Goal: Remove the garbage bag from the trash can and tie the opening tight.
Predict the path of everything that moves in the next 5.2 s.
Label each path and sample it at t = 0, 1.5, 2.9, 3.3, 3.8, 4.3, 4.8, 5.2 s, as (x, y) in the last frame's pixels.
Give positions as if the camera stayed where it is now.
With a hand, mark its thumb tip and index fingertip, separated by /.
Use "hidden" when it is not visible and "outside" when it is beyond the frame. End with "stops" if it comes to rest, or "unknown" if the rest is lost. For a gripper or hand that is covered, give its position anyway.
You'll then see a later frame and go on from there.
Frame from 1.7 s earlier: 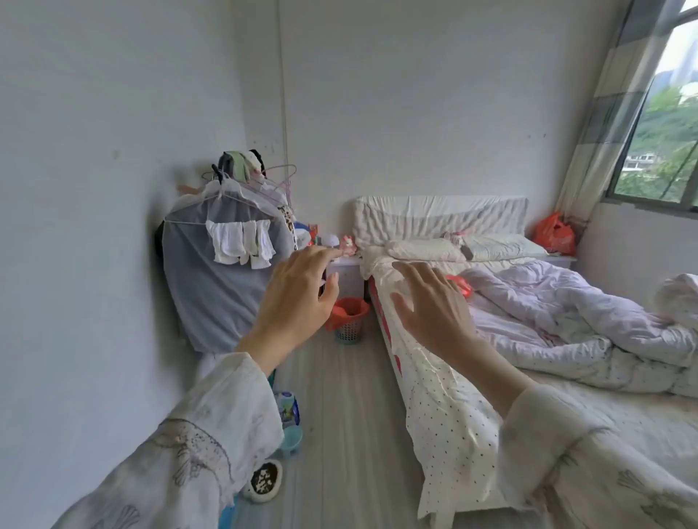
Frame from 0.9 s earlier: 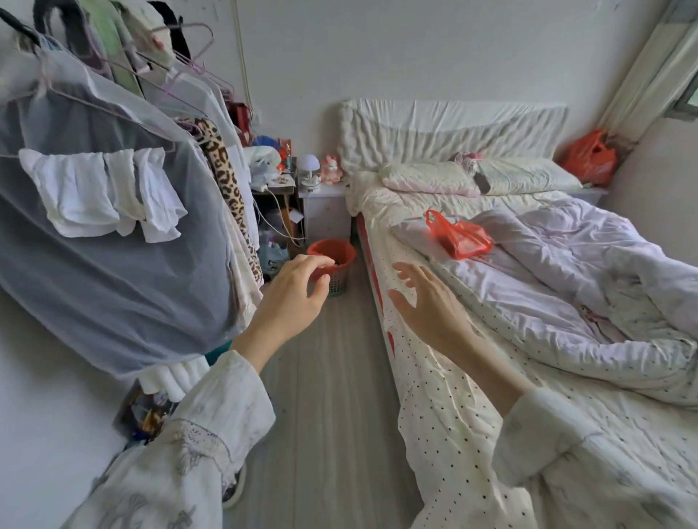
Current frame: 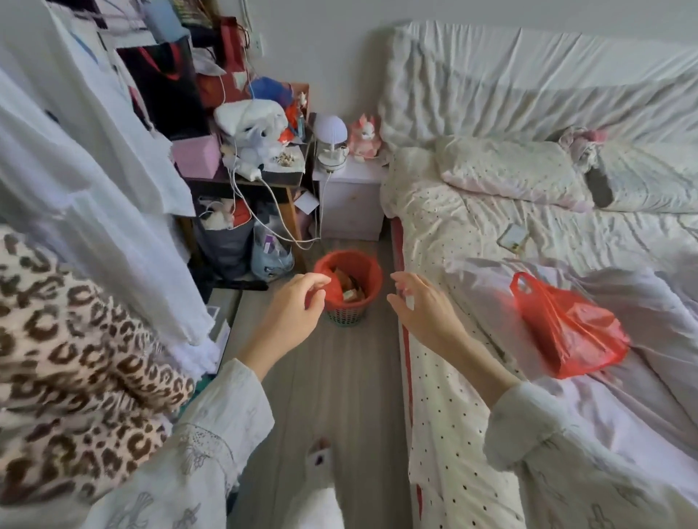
red plastic garbage bag: (349, 278) (349, 278) (347, 275) (346, 269) (341, 264) (337, 261) (340, 257) (342, 257)
left hand: (321, 290)/(331, 279) (332, 320)/(337, 303) (324, 292)/(314, 288) (319, 287)/(322, 285) (312, 289)/(315, 279) (315, 289)/(313, 279) (314, 259)/(308, 260) (323, 252)/(325, 252)
right hand: (390, 291)/(390, 270) (358, 319)/(357, 307) (383, 270)/(382, 269) (376, 255)/(374, 255) (362, 252)/(361, 253) (361, 248)/(360, 249) (367, 246)/(366, 247) (365, 252)/(365, 253)

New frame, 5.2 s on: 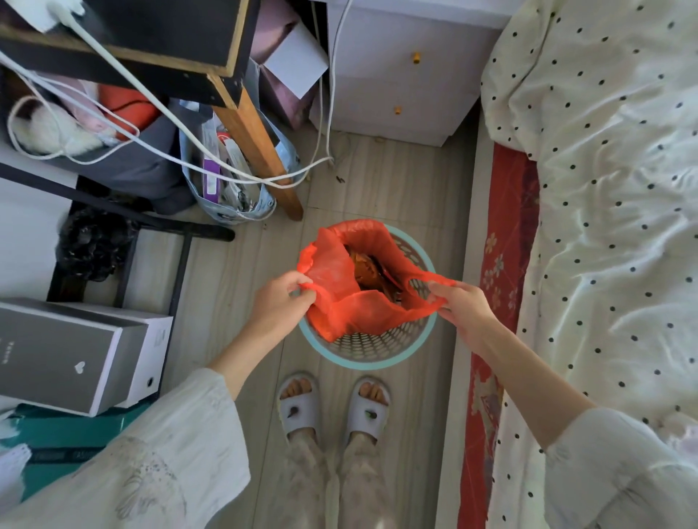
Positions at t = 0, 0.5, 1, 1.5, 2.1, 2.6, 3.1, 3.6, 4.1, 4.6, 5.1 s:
red plastic garbage bag: (363, 280) (362, 283) (368, 291) (380, 305) outside outside outside (319, 501) (316, 493) (324, 454) (325, 466)
left hand: (312, 291)/(318, 286) (303, 263)/(312, 261) (341, 256)/(348, 287) (362, 247)/(375, 273) unknown
right hand: (426, 287)/(424, 289) (429, 293)/(422, 296) (450, 275)/(437, 290) (487, 263)/(457, 286) outside outside outside (365, 487)/(366, 479) (338, 487)/(370, 464) (345, 435)/(341, 426) (386, 446)/(377, 464)

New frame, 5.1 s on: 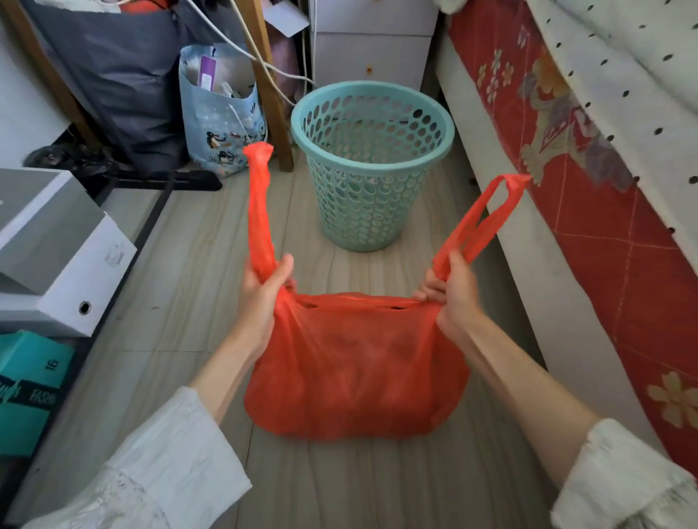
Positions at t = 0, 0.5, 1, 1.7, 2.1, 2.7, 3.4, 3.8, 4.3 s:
red plastic garbage bag: (358, 360) (354, 363) (363, 379) (370, 393) (365, 393) (362, 394) (364, 393) (357, 396) (356, 408)
left hand: (292, 254)/(283, 249) (264, 257)/(280, 276) (315, 287)/(329, 293) (366, 317)/(363, 338) (344, 312)/(347, 327) (362, 317)/(383, 330) (313, 257)/(323, 271) (275, 303)/(282, 322) (252, 289)/(265, 305)
right hand: (444, 240)/(438, 265) (444, 253)/(430, 277) (423, 302)/(415, 296) (385, 291)/(386, 321) (401, 294)/(405, 328) (403, 293)/(397, 281) (449, 272)/(426, 292) (486, 302)/(478, 335) (508, 305)/(504, 336)

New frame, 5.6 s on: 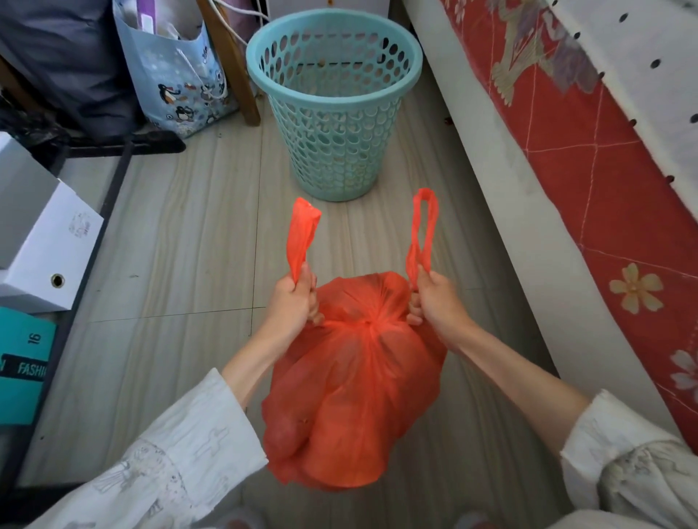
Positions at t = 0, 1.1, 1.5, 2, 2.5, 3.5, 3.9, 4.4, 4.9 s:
red plastic garbage bag: (351, 373) (353, 363) (360, 360) (359, 359) (362, 368) (371, 379) (371, 381) (405, 349) (406, 338)
left hand: (308, 259)/(314, 285) (355, 313)/(347, 286) (385, 314)/(359, 333) (359, 313)/(369, 307) (377, 319)/(373, 321) (359, 311)/(361, 300) (361, 307)/(357, 309) (376, 322)/(367, 327) (353, 322)/(344, 331)
right hand: (417, 261)/(411, 283) (357, 272)/(361, 309) (381, 268)/(379, 292) (378, 312)/(377, 315) (376, 315)/(389, 309) (375, 304)/(364, 301) (378, 291)/(373, 290) (409, 266)/(417, 271) (413, 269)/(416, 268)

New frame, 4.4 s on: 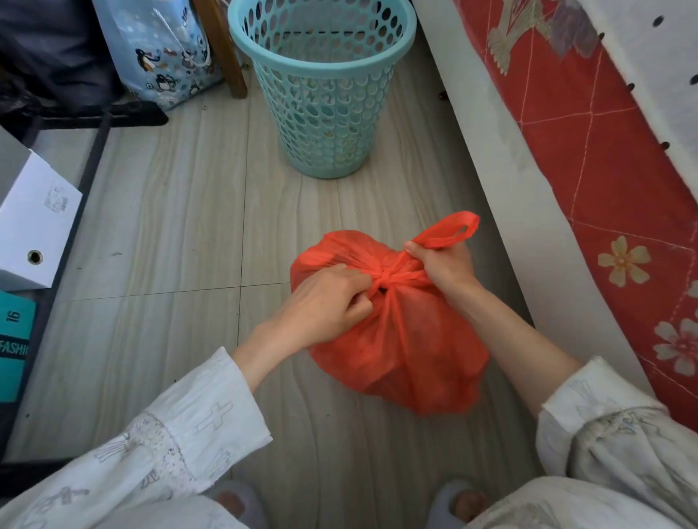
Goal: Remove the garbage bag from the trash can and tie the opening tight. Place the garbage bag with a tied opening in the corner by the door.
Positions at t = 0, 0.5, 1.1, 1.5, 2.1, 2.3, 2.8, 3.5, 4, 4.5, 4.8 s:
red plastic garbage bag: (393, 325) (394, 315) (401, 468) hidden hidden hidden hidden hidden hidden hidden hidden
left hand: (364, 298)/(355, 302) (341, 297)/(332, 307) unknown
right hand: (398, 242)/(407, 248) (403, 246)/(406, 245) (419, 156)/(479, 222) unknown

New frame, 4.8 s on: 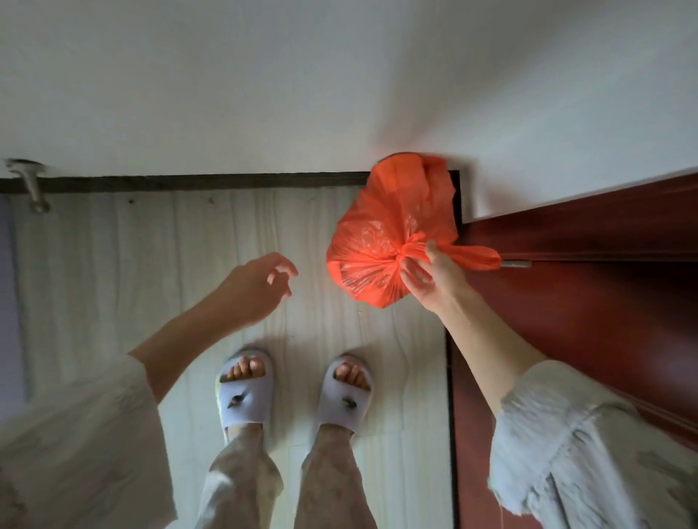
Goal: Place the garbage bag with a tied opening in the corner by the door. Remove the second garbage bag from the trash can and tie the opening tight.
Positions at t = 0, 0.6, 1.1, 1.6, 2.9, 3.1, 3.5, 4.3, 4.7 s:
left hand: (285, 270)/(299, 272) (225, 365)/(253, 363) unknown
right hand: (424, 241)/(410, 248) (405, 293)/(380, 302) unknown

